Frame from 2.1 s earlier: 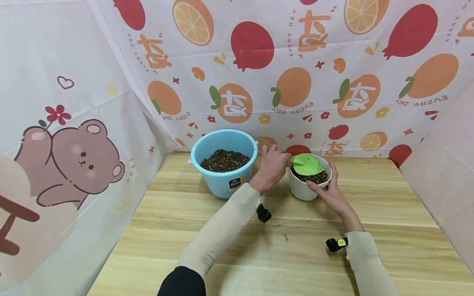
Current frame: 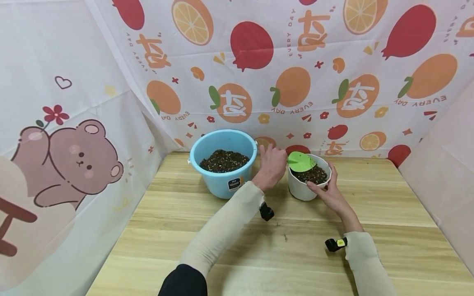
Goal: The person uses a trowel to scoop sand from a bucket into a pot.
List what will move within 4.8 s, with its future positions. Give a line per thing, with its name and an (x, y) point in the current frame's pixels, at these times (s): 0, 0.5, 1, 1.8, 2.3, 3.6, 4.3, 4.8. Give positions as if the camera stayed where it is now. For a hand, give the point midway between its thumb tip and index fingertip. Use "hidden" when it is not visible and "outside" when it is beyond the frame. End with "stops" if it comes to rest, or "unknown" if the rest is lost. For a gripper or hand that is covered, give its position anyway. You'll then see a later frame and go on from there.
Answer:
green trowel: (294, 160) (295, 160) (296, 155) (295, 147) (289, 139) (247, 129) (228, 133) (219, 136)
left hand: (270, 161) (272, 160) (275, 154) (269, 147) (265, 141) (223, 131) (202, 136) (193, 138)

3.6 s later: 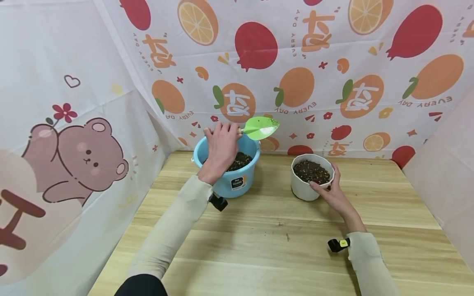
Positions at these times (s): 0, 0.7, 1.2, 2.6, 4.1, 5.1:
green trowel: (251, 129) (232, 132) (222, 135) (216, 146) (223, 150) (225, 151)
left hand: (227, 130) (206, 135) (198, 138) (189, 145) (198, 147) (202, 148)

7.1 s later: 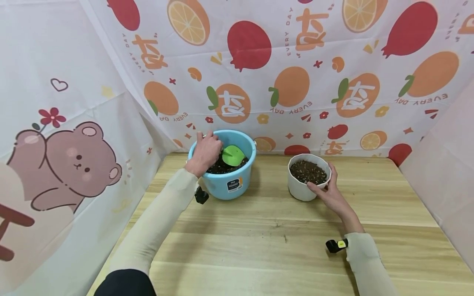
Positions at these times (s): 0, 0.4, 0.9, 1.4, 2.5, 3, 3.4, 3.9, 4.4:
green trowel: (228, 153) (229, 155) (229, 156) (226, 158) (224, 161) stops
left hand: (206, 148) (207, 149) (207, 149) (204, 151) (201, 159) (203, 159) (205, 160) stops

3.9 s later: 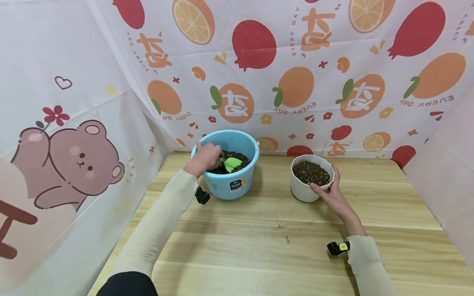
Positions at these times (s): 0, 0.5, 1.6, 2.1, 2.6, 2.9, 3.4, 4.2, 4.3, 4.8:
green trowel: (227, 163) (228, 163) (227, 164) (226, 163) (225, 163) (224, 161) (222, 160) (222, 157) stops
left hand: (208, 161) (211, 160) (211, 160) (210, 161) (208, 162) (206, 161) (204, 159) (203, 155) stops

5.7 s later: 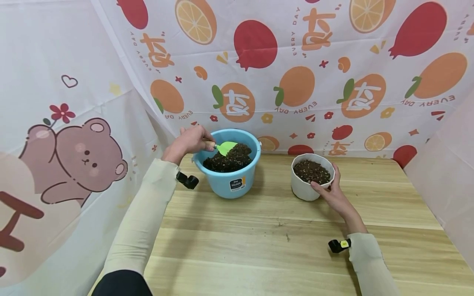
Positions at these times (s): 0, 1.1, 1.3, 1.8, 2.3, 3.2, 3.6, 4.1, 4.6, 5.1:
green trowel: (223, 148) (233, 146) (236, 145) (244, 145) (251, 145) (268, 149) (274, 150) (282, 154) (286, 155) (292, 158)
left hand: (202, 147) (212, 144) (215, 143) (223, 143) (230, 143) (247, 145) (254, 147) (261, 151) (266, 152) (271, 155)

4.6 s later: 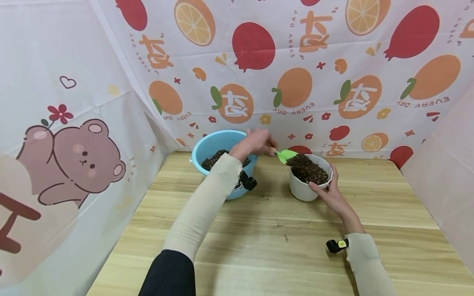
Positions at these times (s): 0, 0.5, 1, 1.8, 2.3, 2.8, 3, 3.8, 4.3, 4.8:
green trowel: (284, 155) (290, 158) (293, 160) (295, 161) (296, 160) (297, 161) (298, 160) (298, 159) stops
left hand: (264, 153) (269, 155) (273, 158) (275, 161) (276, 158) (276, 156) (277, 157) (279, 155) (279, 151) (277, 148)

